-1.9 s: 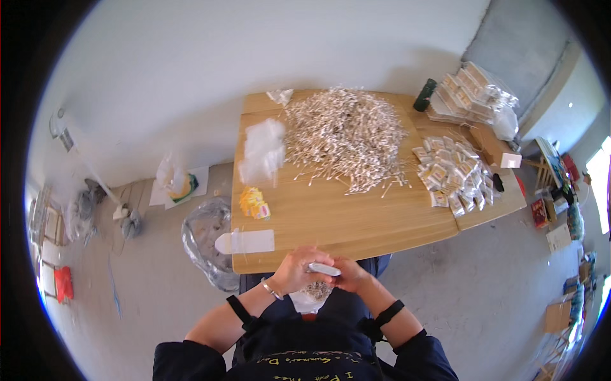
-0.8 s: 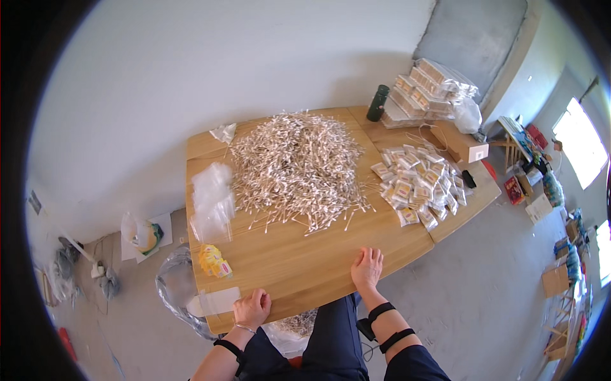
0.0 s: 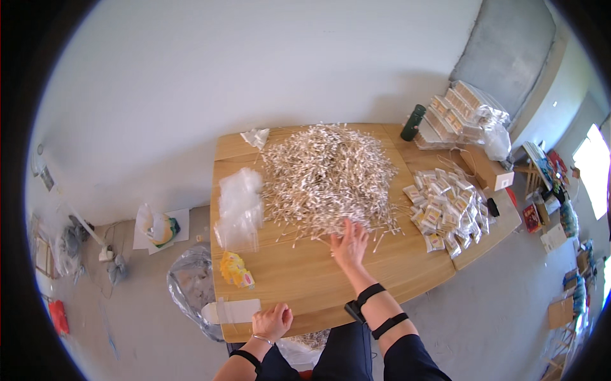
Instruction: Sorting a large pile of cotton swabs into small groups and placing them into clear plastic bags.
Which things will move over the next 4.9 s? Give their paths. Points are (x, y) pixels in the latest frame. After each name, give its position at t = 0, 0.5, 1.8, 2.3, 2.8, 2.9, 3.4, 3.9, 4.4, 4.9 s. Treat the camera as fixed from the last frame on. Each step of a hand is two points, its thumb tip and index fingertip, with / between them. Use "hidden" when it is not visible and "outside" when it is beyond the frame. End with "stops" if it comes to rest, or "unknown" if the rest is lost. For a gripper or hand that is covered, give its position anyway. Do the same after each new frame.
empty clear plastic bag: hidden hidden hidden hidden hidden hidden hidden (257, 237) (265, 239) (264, 285)
right hand: (333, 236)/(346, 219) (371, 222)/(383, 210) (291, 214)/(288, 196) (303, 231)/(303, 215) (282, 206)/(278, 193) (287, 216)/(284, 203) (278, 245)/(280, 232) (267, 236)/(273, 232) (277, 238)/(278, 237) (285, 292)/(286, 290)

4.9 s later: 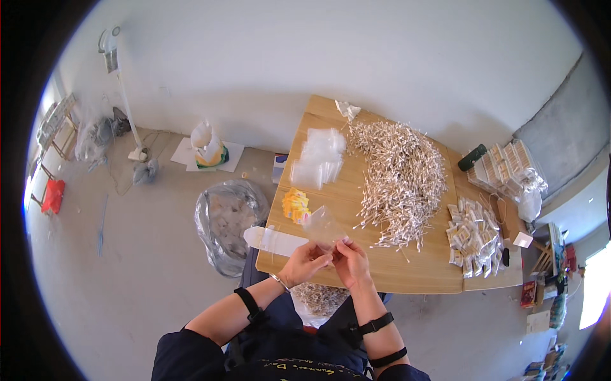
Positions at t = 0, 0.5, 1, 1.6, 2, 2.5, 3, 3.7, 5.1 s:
empty clear plastic bag: (324, 229) (297, 230) (279, 234) (249, 224) (235, 223) (244, 236) stops
left hand: (329, 255)/(330, 252) (290, 243)/(289, 239) (275, 241)/(273, 238) (256, 244)/(242, 237) (241, 237)/(237, 234) (253, 247)/(240, 246) (251, 249)/(237, 249) (250, 249)/(241, 251) (248, 244)/(226, 235)
right hand: (338, 242)/(340, 240) (309, 238)/(308, 244) (280, 247)/(282, 248) (263, 235)/(264, 234) (254, 226)/(254, 225) (265, 230)/(262, 225) (260, 232)/(262, 231) (261, 230)/(262, 232) (300, 236)/(298, 224)

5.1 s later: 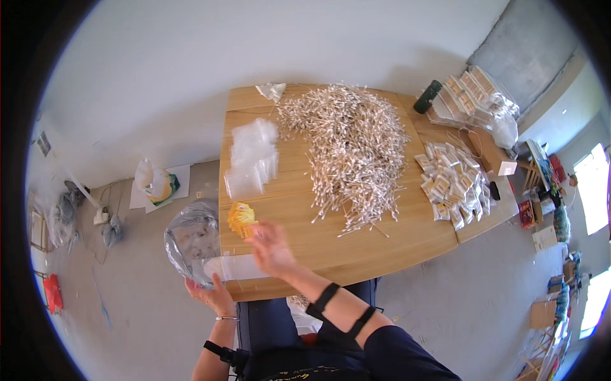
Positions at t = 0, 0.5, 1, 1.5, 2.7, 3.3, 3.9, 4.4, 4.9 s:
small bunch of cotton swabs: hidden hidden (323, 240) (314, 238) (313, 249) (308, 255) (313, 254) (313, 258) (307, 254)
left hand: (216, 275)/(193, 276) (303, 269)/(305, 249) (304, 247)/(300, 231) (293, 239)/(299, 227) (306, 257)/(304, 250) (306, 262)/(304, 256) (309, 259)/(307, 241) (309, 263)/(303, 258) (311, 262)/(303, 244)
right hand: (261, 249)/(253, 239) (329, 234)/(337, 219) (354, 206)/(354, 191) (327, 237)/(329, 223) (320, 232)/(331, 231) (316, 244)/(317, 241) (350, 265)/(346, 251) (352, 237)/(355, 230) (315, 245)/(316, 243)

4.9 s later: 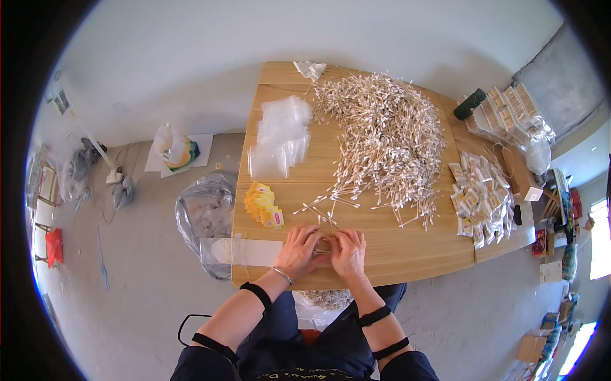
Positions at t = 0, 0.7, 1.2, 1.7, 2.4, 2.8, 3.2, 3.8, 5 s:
left hand: (327, 256)/(321, 236) (325, 255)/(316, 223) (327, 256)/(316, 221) (326, 256)/(319, 226) (335, 260)/(326, 223) (333, 270)/(326, 237) (301, 230)/(308, 222) (300, 240)/(299, 221) (297, 237)/(301, 222)
right hand: (333, 239)/(335, 237) (340, 224)/(344, 222) (337, 229)/(339, 226) (341, 238)/(342, 226) (348, 245)/(351, 230) (347, 224)/(348, 214) (352, 231)/(353, 228) (346, 240)/(349, 227) (326, 236)/(324, 231)

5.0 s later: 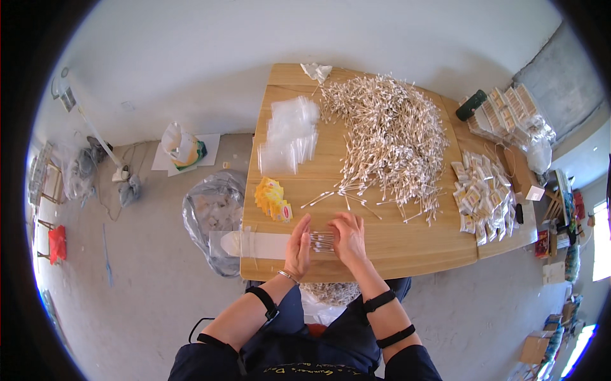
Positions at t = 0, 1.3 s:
right hand: (331, 231)/(329, 226) (306, 262)/(321, 233)

